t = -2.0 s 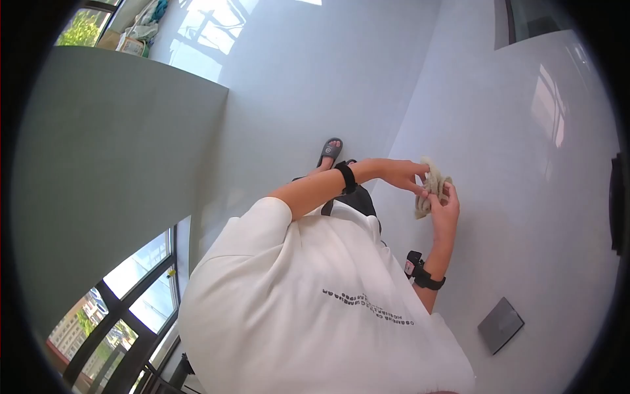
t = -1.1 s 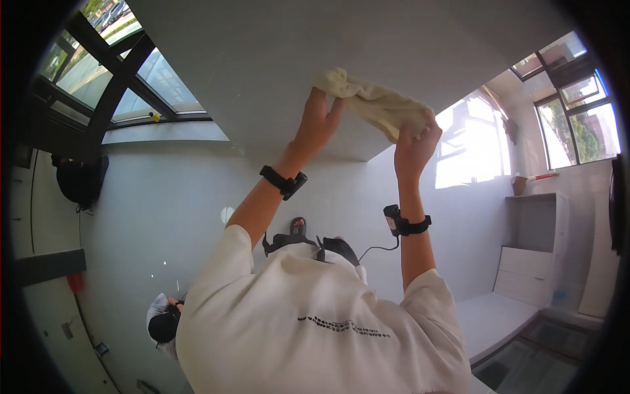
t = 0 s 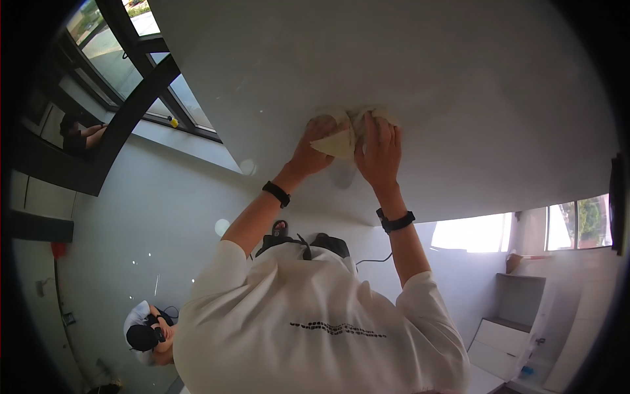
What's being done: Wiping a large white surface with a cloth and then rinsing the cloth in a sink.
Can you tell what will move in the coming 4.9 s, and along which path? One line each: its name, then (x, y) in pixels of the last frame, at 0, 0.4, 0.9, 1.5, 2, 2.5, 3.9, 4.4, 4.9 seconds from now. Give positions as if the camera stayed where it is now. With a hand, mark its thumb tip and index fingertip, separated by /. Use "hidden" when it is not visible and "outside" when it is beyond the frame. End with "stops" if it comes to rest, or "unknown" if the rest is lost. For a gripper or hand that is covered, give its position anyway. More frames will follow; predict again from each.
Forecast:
pale yellow cloth: (350, 132) (333, 95) (340, 89) (339, 84) (368, 90) (354, 80) (380, 165) (414, 164) (422, 171)
left hand: (336, 147)/(348, 125) (300, 104)/(297, 80) (286, 74)/(286, 84) (293, 70)/(275, 66) (327, 102)/(314, 66) (326, 63)/(305, 30) (366, 170)/(370, 161) (407, 153)/(410, 137) (404, 171)/(394, 159)
right hand: (366, 141)/(369, 118) (367, 115)/(379, 95) (391, 102)/(418, 65) (423, 92)/(439, 94) (447, 107)/(447, 107) (375, 117)/(393, 99) (375, 136)/(388, 123) (420, 151)/(429, 139) (444, 193)/(449, 180)

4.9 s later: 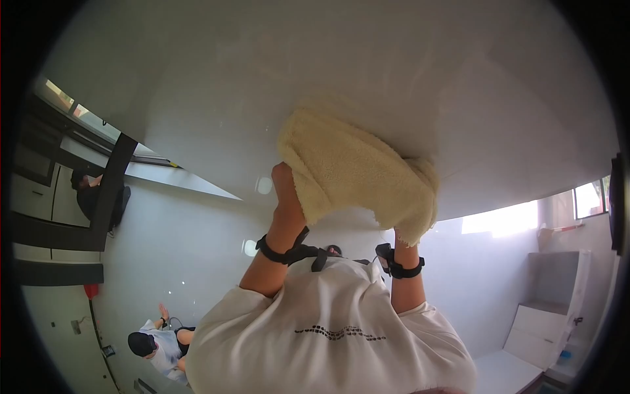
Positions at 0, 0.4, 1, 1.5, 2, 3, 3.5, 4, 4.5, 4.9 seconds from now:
pale yellow cloth: (359, 169) (364, 174) (382, 153) (359, 190) (354, 181) (382, 174) (386, 178) (391, 144) (393, 182) (374, 178)
left hand: (328, 176)/(316, 165) (329, 190)/(316, 163) (345, 157)/(339, 140) (333, 186)/(335, 183) (306, 170)/(304, 177) (343, 160)/(343, 142) (372, 172)/(370, 147) (385, 175)/(369, 137) (381, 186)/(385, 163) (394, 189)/(393, 161)
right hand: (399, 190)/(408, 171) (405, 190)/(405, 175) (401, 176)/(408, 159) unknown

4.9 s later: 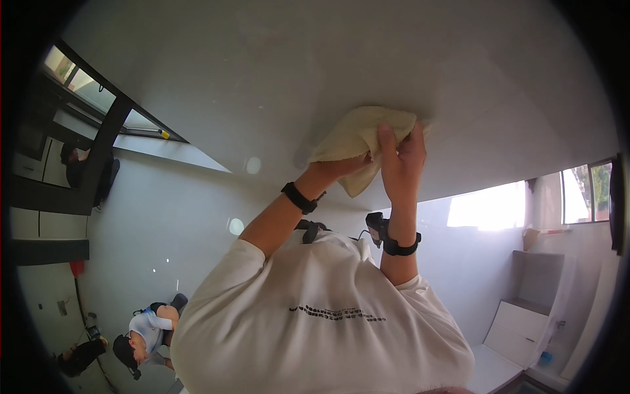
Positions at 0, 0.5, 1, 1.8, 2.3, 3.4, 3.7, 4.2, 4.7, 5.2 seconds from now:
pale yellow cloth: (361, 138) (387, 83) (304, 109) (176, 87) (226, 89) (285, 79) (293, 83) (331, 106) (319, 120) (329, 70)
left hand: (381, 153)/(382, 127) (383, 162)/(397, 137) (265, 99)/(266, 94) (143, 78)/(152, 74) (212, 75)/(208, 57) (255, 92)/(254, 74) (265, 83)/(263, 65) (305, 106)/(304, 87) (309, 84)/(305, 57) (277, 85)/(272, 57)
right hand: (385, 128)/(394, 124) (400, 59)/(406, 42) (359, 121)/(352, 109) (190, 112)/(178, 104) (280, 120)/(281, 103) (338, 93)/(376, 77) (346, 100)/(376, 81) (378, 141)/(406, 128) (346, 153)/(364, 135) (413, 108)/(438, 94)

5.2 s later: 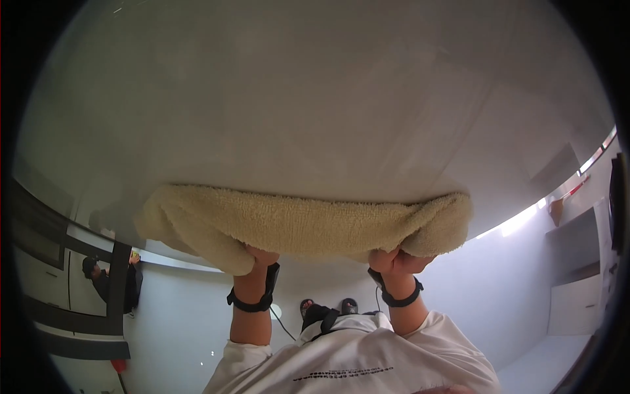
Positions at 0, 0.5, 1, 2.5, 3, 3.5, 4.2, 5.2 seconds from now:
pale yellow cloth: (307, 225) (326, 247) (354, 245) (395, 237) (341, 253) (326, 214) (187, 175) (204, 208)
left hand: (268, 238)/(252, 217) (300, 246)/(288, 224) (324, 277)/(318, 251) (110, 373)/(79, 357) unknown
right hand: (396, 236)/(417, 214) (380, 240)/(400, 221) (388, 230)/(424, 208) (398, 222)/(432, 208) (380, 240)/(376, 224) (336, 212)/(333, 205) (277, 170)/(293, 158) (330, 155)/(325, 124)

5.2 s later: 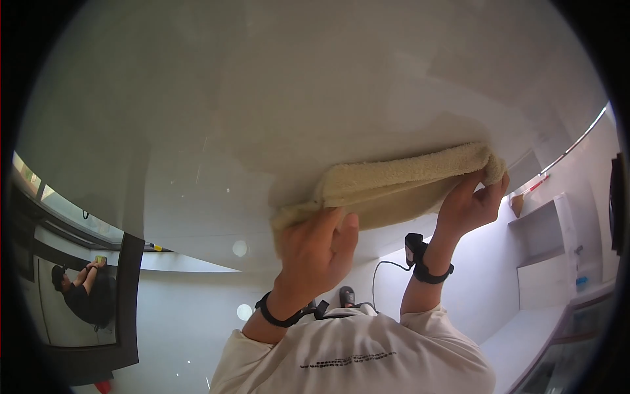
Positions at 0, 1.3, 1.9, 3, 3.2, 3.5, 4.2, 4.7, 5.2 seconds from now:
pale yellow cloth: (389, 185) (314, 190) (423, 181) (367, 129) (431, 166) (481, 195) (427, 156) (230, 165) (307, 180)
left hand: (340, 218)/(340, 208) (260, 183)/(247, 177) (462, 193)/(464, 179) (421, 159)/(413, 145) (459, 186)/(461, 169) (492, 214)/(493, 202) (430, 180)/(425, 164) (217, 178)/(191, 167) (307, 169)/(264, 145)
right hand: (476, 162)/(482, 150) (342, 165)/(363, 154) (490, 175)/(502, 165) (377, 210)/(390, 185) (410, 206)/(436, 181) (454, 207)/(472, 203) (464, 151)/(506, 151) (239, 176)/(242, 160) (338, 197)/(350, 195)

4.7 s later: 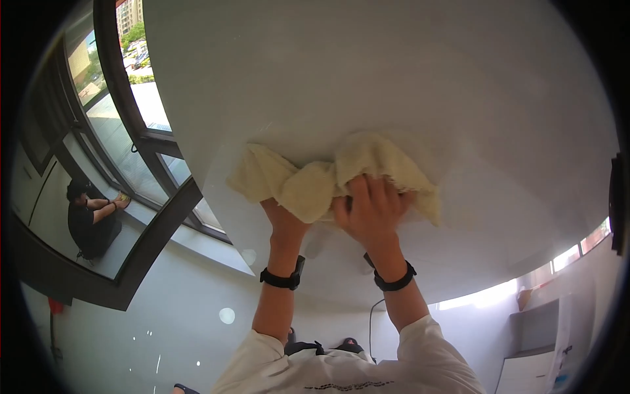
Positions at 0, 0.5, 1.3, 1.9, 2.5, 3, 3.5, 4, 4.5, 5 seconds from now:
pale yellow cloth: (333, 179) (385, 217) (491, 262) (331, 216) (370, 213) (481, 261) (474, 255) (355, 207) (335, 208) (463, 258)
left hand: (309, 185)/(291, 165) (385, 208)/(365, 175) (486, 274)/(489, 260) (297, 218)/(290, 204) (365, 226)/(373, 201) (482, 278)/(493, 260) (467, 271)/(471, 260) (329, 212)/(320, 192) (349, 207)/(345, 189) (474, 278)/(482, 267)
right hand: (341, 192)/(353, 180) (402, 240)/(412, 240) (499, 267)/(515, 260) (345, 245)/(369, 226) (372, 255)/(385, 236) (474, 273)/(506, 262) (471, 272)/(506, 260) (385, 232)/(409, 215) (357, 245)/(363, 232) (465, 271)/(484, 264)

